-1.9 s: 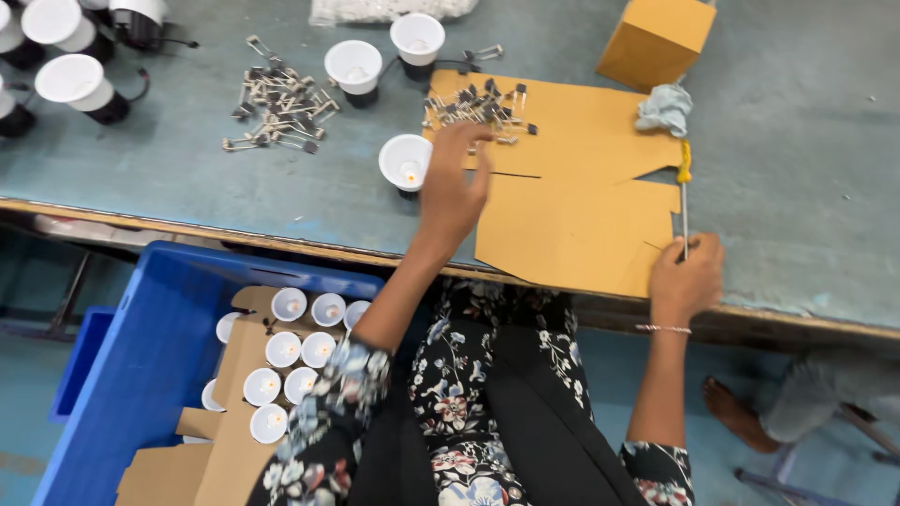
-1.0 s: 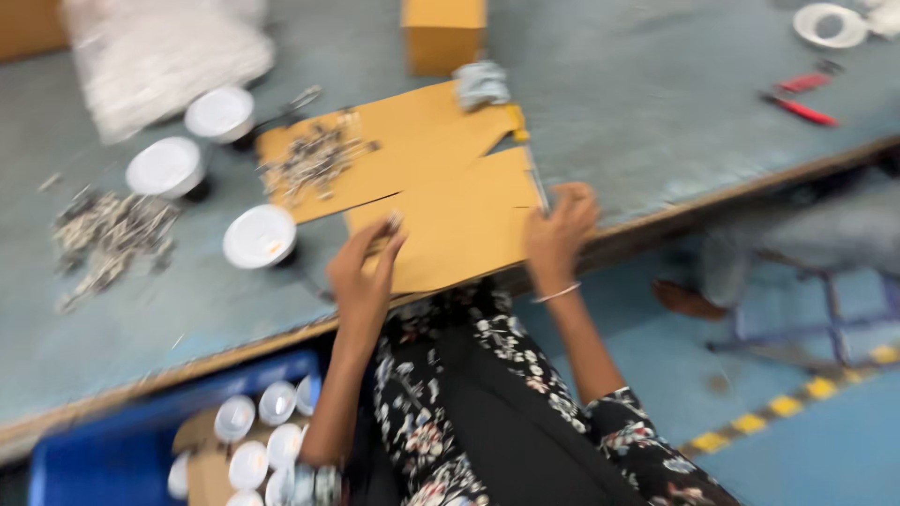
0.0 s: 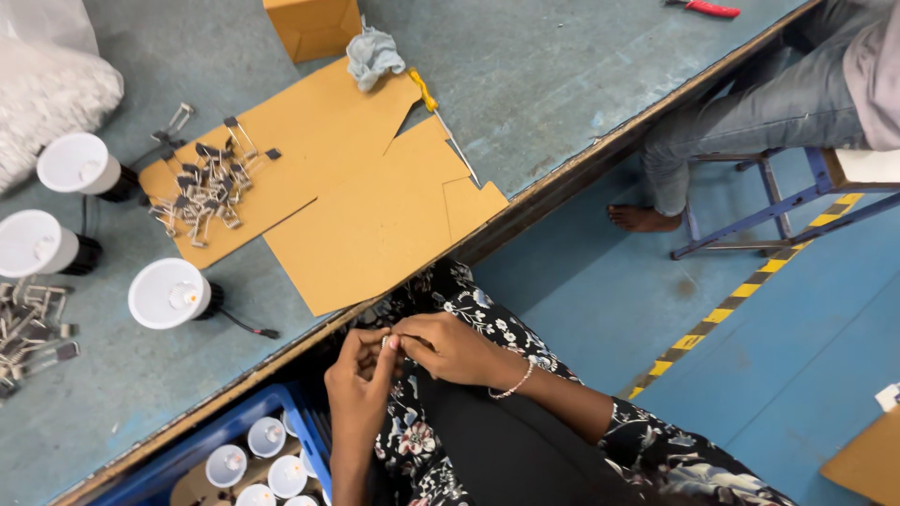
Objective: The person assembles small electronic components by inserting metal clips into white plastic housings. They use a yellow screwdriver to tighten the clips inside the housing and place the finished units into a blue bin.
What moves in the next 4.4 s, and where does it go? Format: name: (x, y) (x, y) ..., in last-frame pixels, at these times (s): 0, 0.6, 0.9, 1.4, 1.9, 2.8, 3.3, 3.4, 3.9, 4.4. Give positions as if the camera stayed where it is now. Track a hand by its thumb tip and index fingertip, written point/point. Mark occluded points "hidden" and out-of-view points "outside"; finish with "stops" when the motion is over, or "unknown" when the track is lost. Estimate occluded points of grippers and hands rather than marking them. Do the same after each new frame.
white and black downlight housing with cable: (173, 294) (173, 294) (173, 294) (173, 294) (173, 294) (173, 294) (173, 294) (173, 294) (177, 325) (169, 314)
metal spring clip with black tip: (388, 340) (393, 334) (388, 346) (388, 321) (383, 339) (382, 347) (374, 282) (372, 269) (363, 197) (377, 183)
left hand: (393, 340)/(389, 337) (374, 331)/(393, 350) (368, 333)/(377, 352) (478, 440)/(444, 357) outside/(672, 495) outside/(673, 472) (493, 427)/(529, 419) (373, 370)/(383, 358) (222, 333)/(110, 342) (199, 327)/(109, 321)
right hand: (401, 342)/(399, 343) (403, 338)/(400, 336) (394, 358)/(394, 344) (412, 333)/(393, 314) (400, 354)/(386, 336) (398, 360)/(384, 346) (413, 356)/(398, 341) (422, 326)/(407, 311) (361, 211)/(358, 212) (370, 201)/(369, 201)

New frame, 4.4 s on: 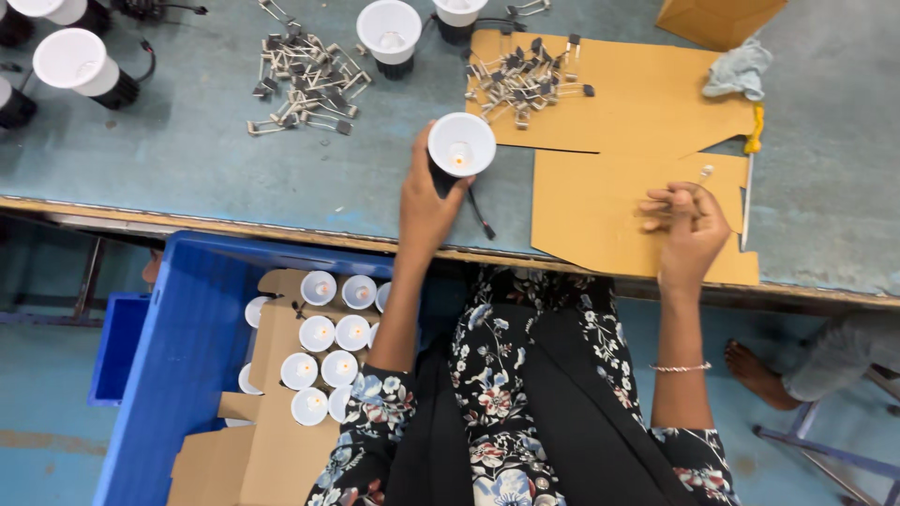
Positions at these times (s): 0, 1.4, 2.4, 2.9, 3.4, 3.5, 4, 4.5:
white and black downlight housing with cable: (458, 150) (457, 176) (533, 189) (595, 217) (620, 222) (619, 228) (644, 252) (650, 258)
metal spring clip with black tip: (702, 179) (670, 185) (669, 182) (689, 198) (642, 290) (645, 283) (633, 257) (632, 266)
left hand: (470, 178)/(430, 122) (472, 193)/(434, 158) (522, 220)/(508, 161) (597, 247)/(587, 192) (610, 251)/(613, 202) (610, 249)/(613, 198) (616, 269)/(641, 229) (641, 257)/(642, 239)
right hand: (682, 188)/(669, 186) (660, 199)/(644, 192) (661, 195)/(645, 188) (673, 211)/(654, 201) (647, 306)/(619, 307) (649, 300)/(624, 302) (640, 273)/(620, 281) (636, 278)/(615, 290)

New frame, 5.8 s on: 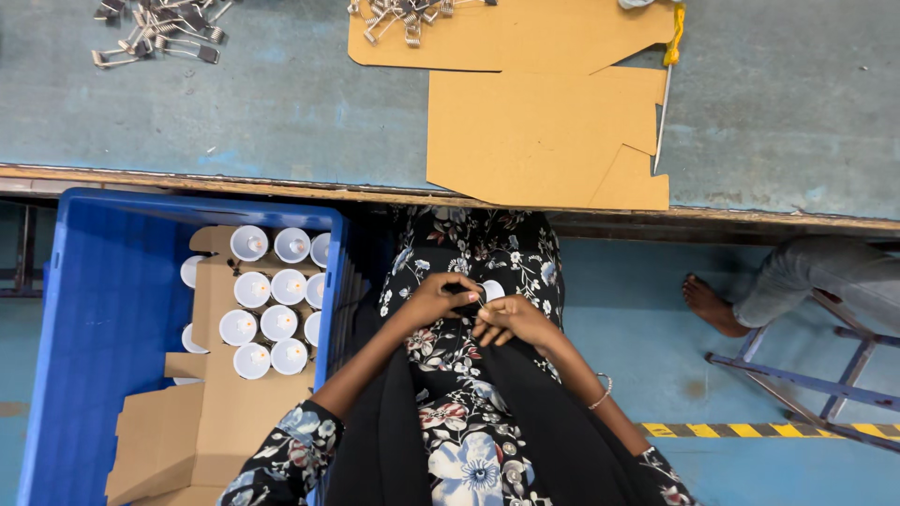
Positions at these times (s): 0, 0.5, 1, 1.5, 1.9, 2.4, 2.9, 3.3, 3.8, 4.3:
left hand: (475, 296)/(478, 293) (465, 276)/(478, 279) (470, 279)/(479, 278) (472, 288)/(478, 283) (473, 287)/(479, 281) (467, 293)/(472, 285) (465, 302)/(466, 294) (462, 303)/(464, 296) (465, 300)/(468, 295) (466, 293)/(470, 291)
right hand: (482, 311)/(478, 325) (482, 301)/(466, 312) (479, 305)/(464, 318) (486, 304)/(488, 311) (481, 295)/(486, 279) (476, 300)/(471, 283) (476, 301)/(477, 295) (475, 300)/(474, 292) (479, 298)/(471, 286) (485, 296)/(475, 284)

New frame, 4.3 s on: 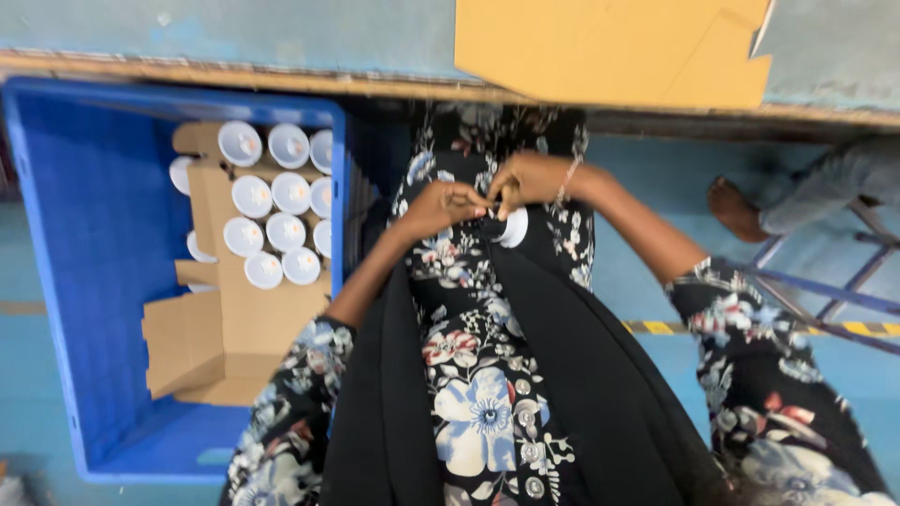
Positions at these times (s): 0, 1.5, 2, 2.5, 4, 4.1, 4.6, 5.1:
white and black downlight housing with cable: (502, 225) (639, 21) (609, 17) (605, 13) (609, 12) (611, 14) (616, 15) (620, 6)
metal spring clip with black tip: (491, 207) hidden (606, 42) (607, 41) (608, 35) (611, 40) (616, 41) (606, 36)
left hand: (481, 211)/(485, 209) outside outside outside outside outside outside outside
right hand: (504, 214)/(492, 200) (598, 52)/(615, 55) (590, 59)/(605, 62) (585, 58)/(602, 58) (617, 46)/(602, 62) (628, 42)/(604, 62) (641, 32)/(613, 60) (611, 46)/(658, 13)

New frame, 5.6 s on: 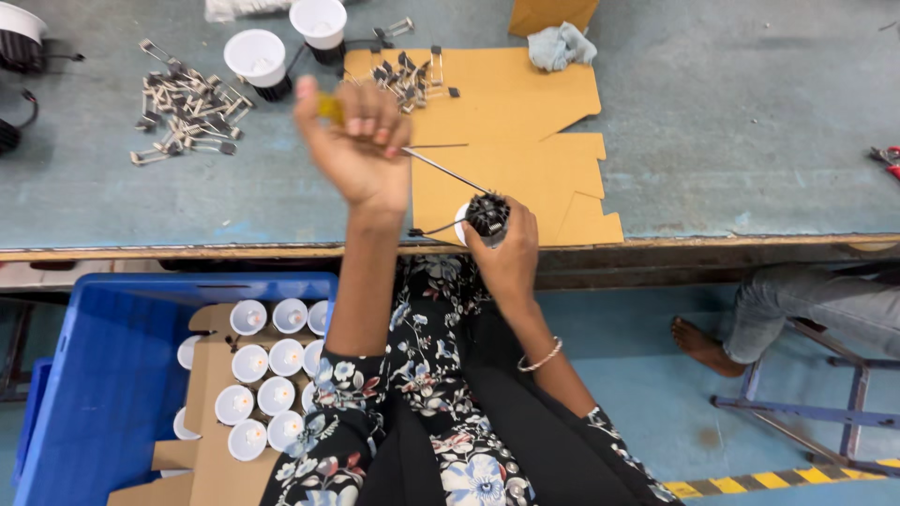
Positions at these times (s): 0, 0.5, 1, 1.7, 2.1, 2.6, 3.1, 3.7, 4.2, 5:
white and black downlight housing with cable: (484, 219) (468, 173) (465, 155) (465, 155) (465, 155) (465, 155) (465, 155) (465, 155) (486, 170) (476, 184)
yellow-handled screwdriver: (402, 148) (303, 195) (331, 154) stops
metal spring clip with black tip: hidden hidden (451, 90) (519, 184) (504, 228) (486, 283) (485, 294) (517, 274) (517, 281) (481, 197)
left hand: (308, 83)/(354, 136) (224, 205)/(234, 204) (249, 164)/(265, 160) (360, 216)/(371, 199) (482, 254)/(481, 278) (479, 263)/(476, 288) (473, 266)/(470, 295) (460, 192)/(470, 115) (488, 175)/(532, 136) (458, 179)/(473, 168)
right hand: (467, 226)/(504, 197) (495, 171)/(457, 134) (452, 96)/(459, 91) (546, 186)/(544, 196) (490, 279)/(487, 282) (486, 292)/(487, 283) (491, 296)/(486, 290) (516, 288)/(509, 276) (517, 296)/(507, 286) (492, 211)/(473, 217)

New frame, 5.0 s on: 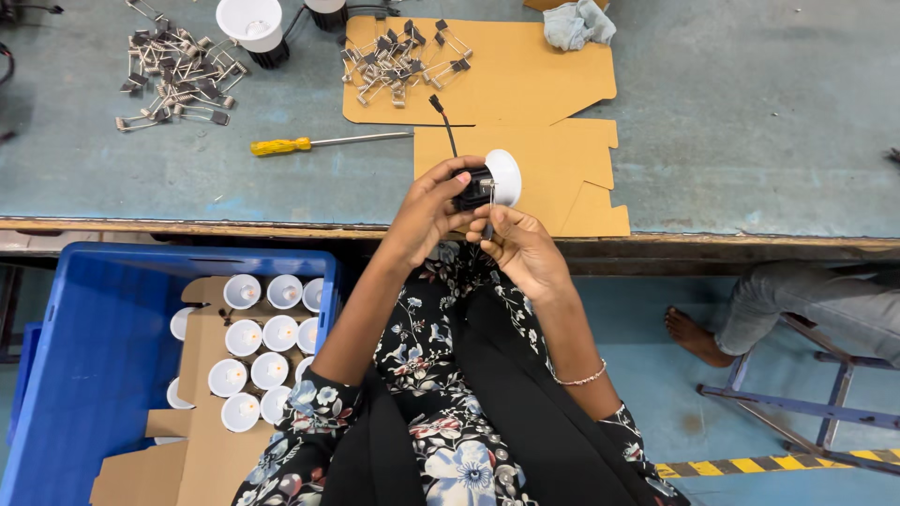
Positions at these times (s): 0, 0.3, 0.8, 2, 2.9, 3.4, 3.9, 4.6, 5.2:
white and black downlight housing with cable: (485, 183) (493, 185) (492, 184) (495, 237) (466, 342) (464, 351) (466, 354) stops
metal spring clip with black tip: (489, 194) (488, 195) (488, 202) (500, 262) (469, 344) (467, 347) (464, 342) stops
left hand: (466, 176)/(482, 164) (468, 175)/(487, 171) (479, 182)/(485, 178) (483, 259)/(486, 249) (462, 344)/(467, 333) (459, 351)/(462, 343) (456, 351)/(455, 338) (455, 348)/(457, 340) (454, 351)/(454, 346)
right hand: (500, 210)/(479, 214) (497, 211)/(477, 215) (489, 214)/(478, 218) (504, 275)/(499, 231) (472, 356)/(469, 333) (470, 354)/(465, 337) stops

